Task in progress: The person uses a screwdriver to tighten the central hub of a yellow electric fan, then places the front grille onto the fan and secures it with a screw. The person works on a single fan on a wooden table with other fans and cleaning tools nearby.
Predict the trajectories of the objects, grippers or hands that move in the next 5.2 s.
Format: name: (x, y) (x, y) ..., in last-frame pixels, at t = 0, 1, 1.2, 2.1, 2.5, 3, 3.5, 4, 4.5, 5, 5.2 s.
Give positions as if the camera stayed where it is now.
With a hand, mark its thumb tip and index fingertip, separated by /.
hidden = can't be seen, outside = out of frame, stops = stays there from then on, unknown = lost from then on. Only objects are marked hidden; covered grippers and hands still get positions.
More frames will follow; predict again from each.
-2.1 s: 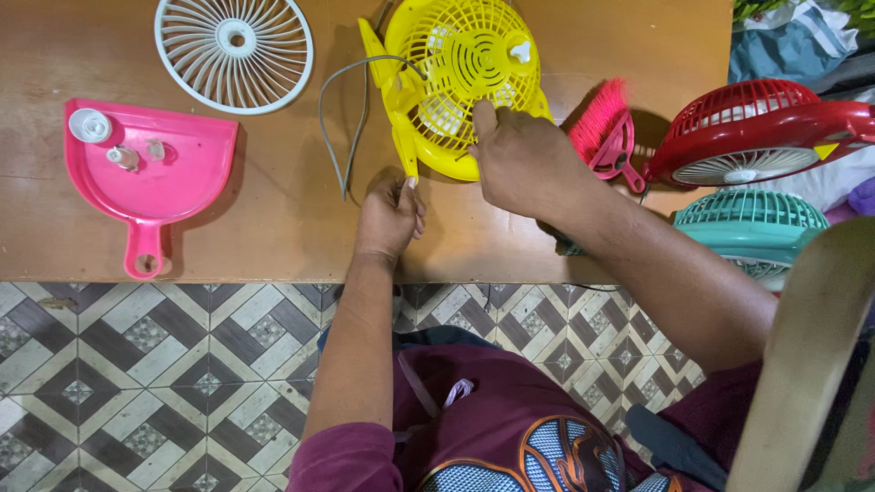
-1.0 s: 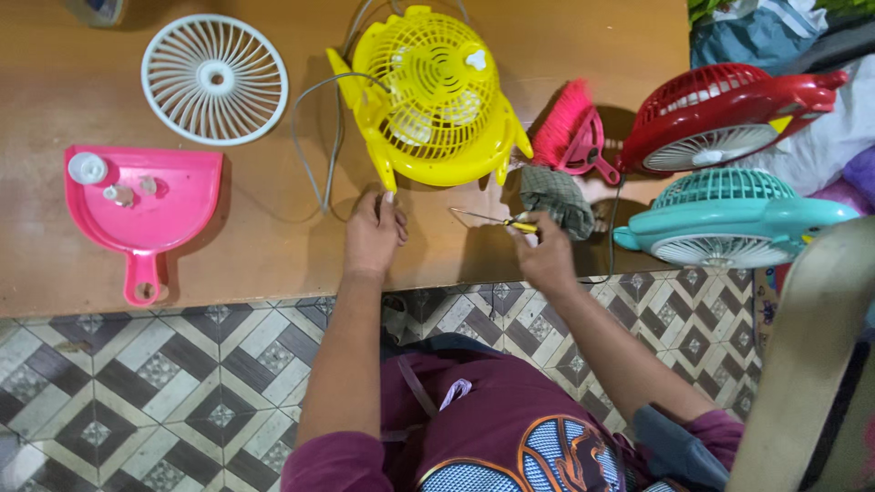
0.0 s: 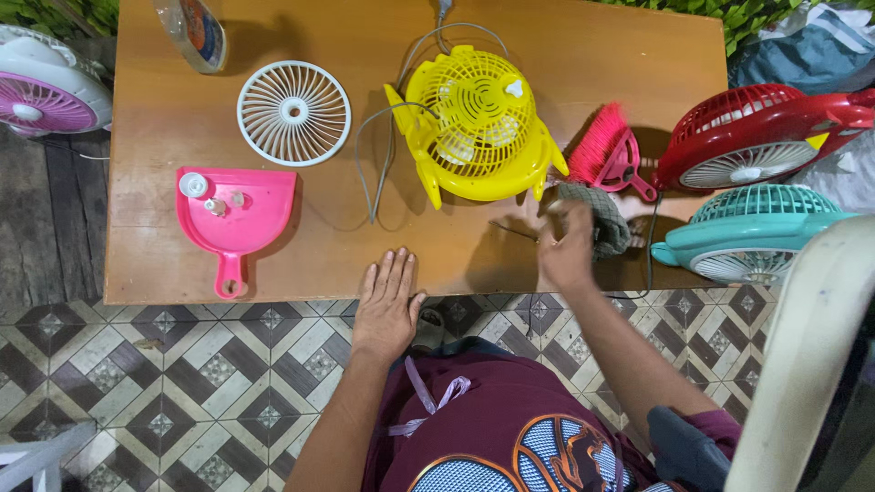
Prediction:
yellow electric fan: (473, 123) (485, 135) (487, 138) (490, 117) (459, 168) (462, 136) stops
left hand: (423, 296)/(408, 256) (403, 250)/(398, 215) (428, 213)/(399, 174) (379, 251)/(368, 217) (406, 230)/(387, 192) (369, 223)/(353, 193) (329, 220)/(315, 195) (342, 272)/(335, 240) (325, 276)/(325, 245) (282, 259)/(280, 242) (190, 224)/(170, 201)
right hand: (550, 226)/(557, 209) (556, 171)/(561, 174) (567, 168)/(567, 171) (543, 179)/(558, 141) (487, 270)/(470, 248) (444, 251)/(432, 221) (496, 254)/(500, 235) (576, 212)/(576, 192) (578, 223)/(582, 194) (577, 213)/(580, 195) (579, 212)/(582, 194)

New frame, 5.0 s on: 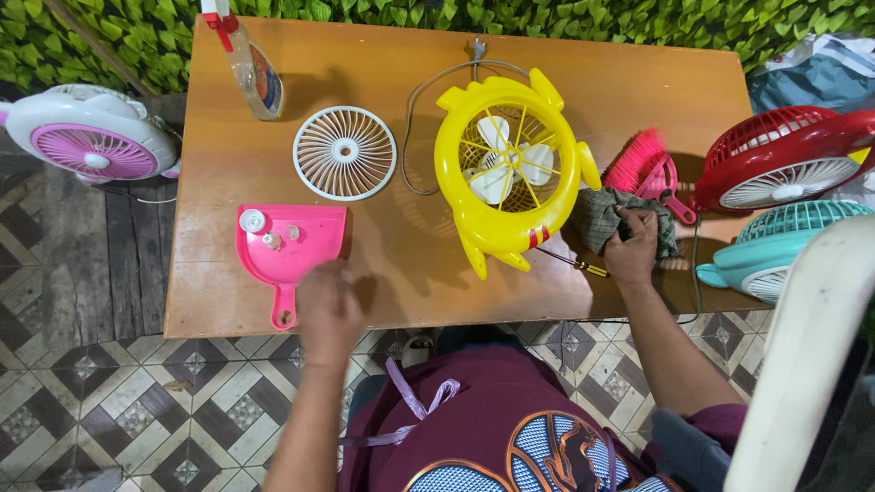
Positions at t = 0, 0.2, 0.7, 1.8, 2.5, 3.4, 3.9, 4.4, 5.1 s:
yellow and black screwdriver: (581, 265) (581, 265) (585, 268) (601, 202) (583, 155) (569, 89) (548, 112) stops
small white plastic hub piece: (272, 241) (272, 241) (273, 243) (511, 178) (541, 166) (535, 113) (514, 145) (511, 141) (511, 149)
left hand: (345, 278)/(343, 263) (262, 249)/(246, 228) (274, 244)/(262, 235) (516, 186)/(502, 169) (544, 169)/(537, 155) (525, 136)/(528, 119) (509, 157)/(509, 127) (507, 152)/(503, 132) (505, 158)/(502, 143)
right hand: (614, 229)/(617, 211) (616, 227)/(618, 210) (583, 269)/(599, 248) (569, 218)/(572, 205) (542, 182)/(545, 183) (538, 125)/(534, 122) (526, 144)/(519, 146) (522, 142)/(519, 148) (516, 146)/(512, 147)

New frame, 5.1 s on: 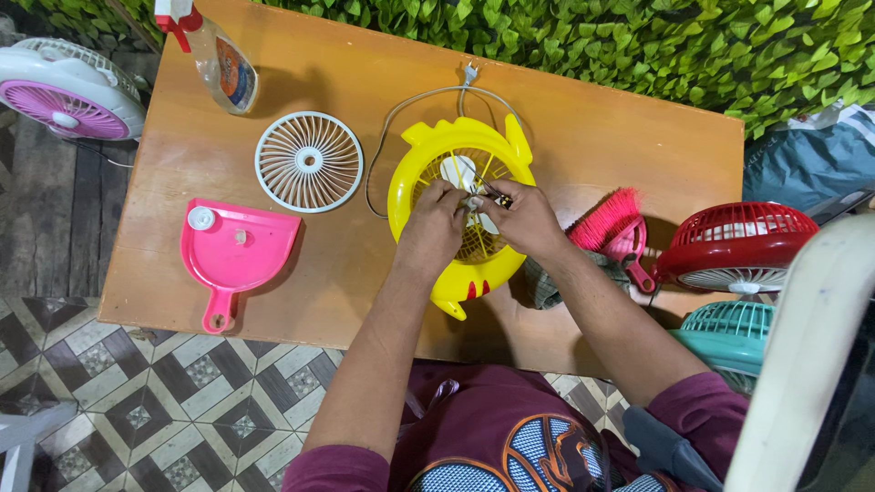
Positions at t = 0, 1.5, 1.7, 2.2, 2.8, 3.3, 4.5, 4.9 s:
yellow and black screwdriver: (496, 197) (529, 223) (528, 223) (523, 221) (510, 200) (501, 199) (495, 203) (495, 213)
right hand: (477, 203)/(476, 200) (518, 222)/(517, 222) (519, 222)/(516, 222) (516, 225)/(526, 208) (501, 198)/(529, 183) (501, 211)/(526, 183) (494, 203)/(519, 180) (489, 225)/(516, 204)

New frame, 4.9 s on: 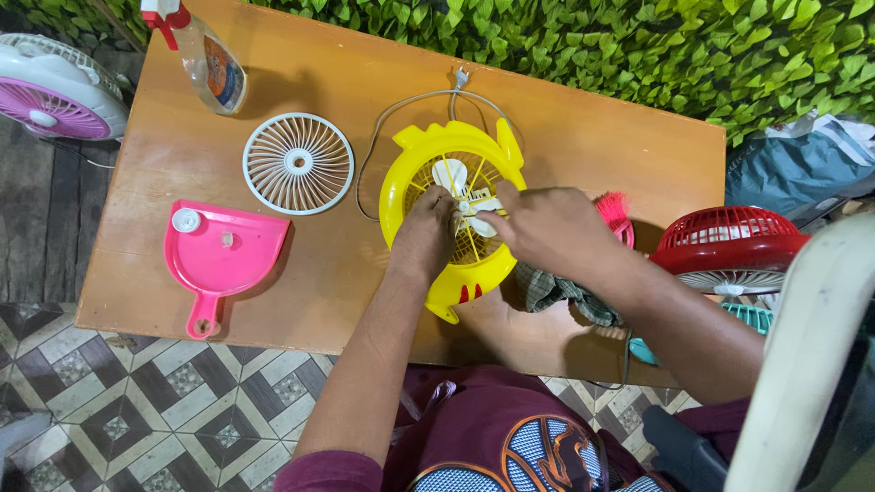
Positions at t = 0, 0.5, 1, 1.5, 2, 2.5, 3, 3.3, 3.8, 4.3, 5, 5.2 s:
yellow and black screwdriver: (495, 210) (488, 200) (493, 199) (492, 201) (499, 197) (493, 203) (494, 197) (493, 196) (486, 204) (487, 201) (479, 205) (477, 207)
right hand: (489, 222)/(515, 201) (488, 207)/(510, 185) (496, 209)/(519, 184) (494, 214)/(509, 193) (499, 210)/(511, 188) (491, 202)/(522, 187) (495, 202)/(506, 181) (493, 201)/(504, 179) (486, 202)/(515, 192) (495, 201)/(528, 194) (469, 209)/(495, 189) (484, 205)/(513, 198)

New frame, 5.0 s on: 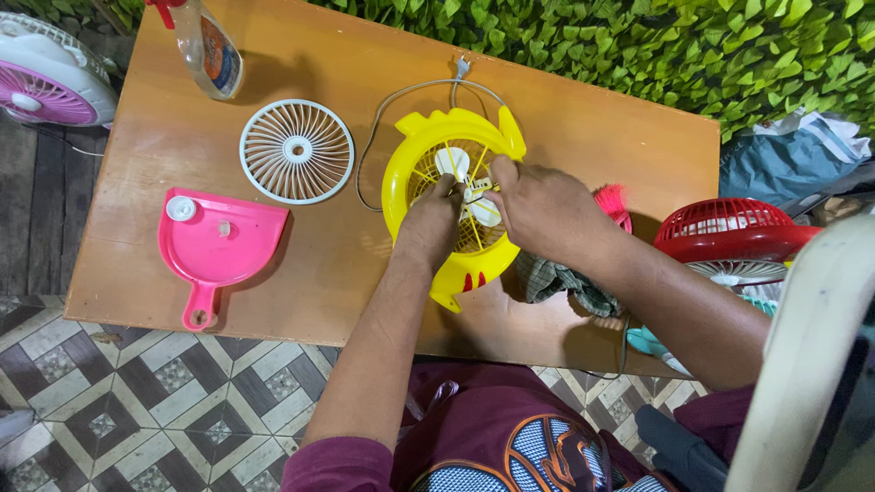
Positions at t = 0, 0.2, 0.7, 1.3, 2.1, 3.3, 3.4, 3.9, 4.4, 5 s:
yellow and black screwdriver: (487, 194) (482, 197) (506, 190) (571, 193) (534, 195) (500, 191) (492, 195) (506, 190) (557, 190) (508, 264)
small white plastic hub piece: (466, 194) (468, 193) (466, 194) (465, 191) (465, 193) (466, 194) (466, 194) (466, 194) (467, 191) (475, 253)
left hand: (451, 212)/(461, 193) (451, 212)/(462, 193) (450, 209)/(462, 188) (459, 200)/(463, 189) (451, 213)/(457, 193) (451, 214)/(459, 195) (449, 215)/(459, 192) (449, 212)/(462, 188) (455, 210)/(459, 188) (473, 268)/(466, 246)
right hand: (477, 198)/(502, 178) (489, 195)/(519, 189) (502, 186)/(515, 169) (578, 178)/(574, 190) (526, 192)/(540, 181) (496, 192)/(512, 168) (494, 193)/(501, 175) (502, 200)/(507, 172) (533, 182)/(537, 181) (484, 259)/(483, 267)

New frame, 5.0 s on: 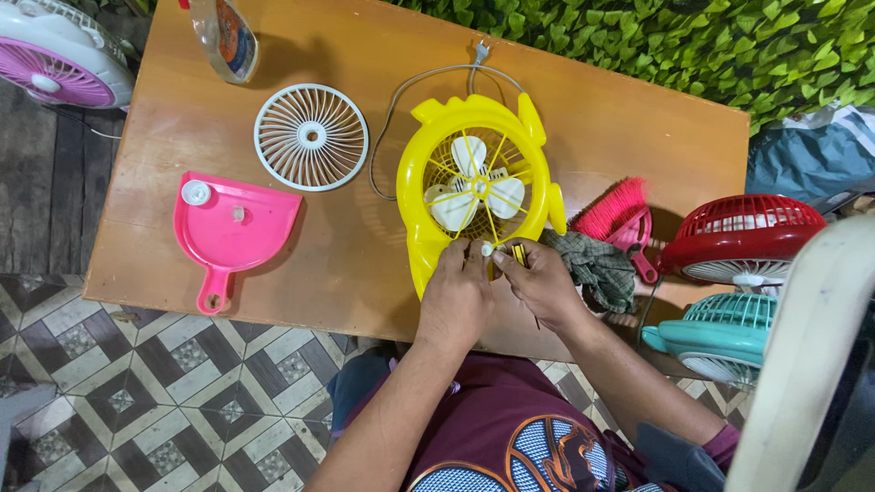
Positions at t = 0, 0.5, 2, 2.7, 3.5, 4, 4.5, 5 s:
yellow and black screwdriver: (521, 261) (522, 261) (524, 262) (515, 279) (478, 294) (451, 310) (485, 296) (511, 203)
small white plastic hub piece: (487, 249) (493, 250) (488, 249) (483, 274) (447, 295) (432, 299) (464, 282) (477, 194)
left hand: (484, 265)/(478, 242) (491, 268)/(486, 241) (477, 254)/(480, 236) (475, 280)/(473, 283) (429, 301)/(434, 311) (419, 296)/(422, 317) (452, 279)/(458, 272) (455, 200)/(455, 190)
right hand: (495, 255)/(495, 263) (500, 256)/(496, 260) (500, 254)/(501, 258) (493, 280)/(495, 260) (456, 299)/(455, 290) (426, 313)/(430, 294) (458, 293)/(478, 273) (486, 208)/(510, 192)

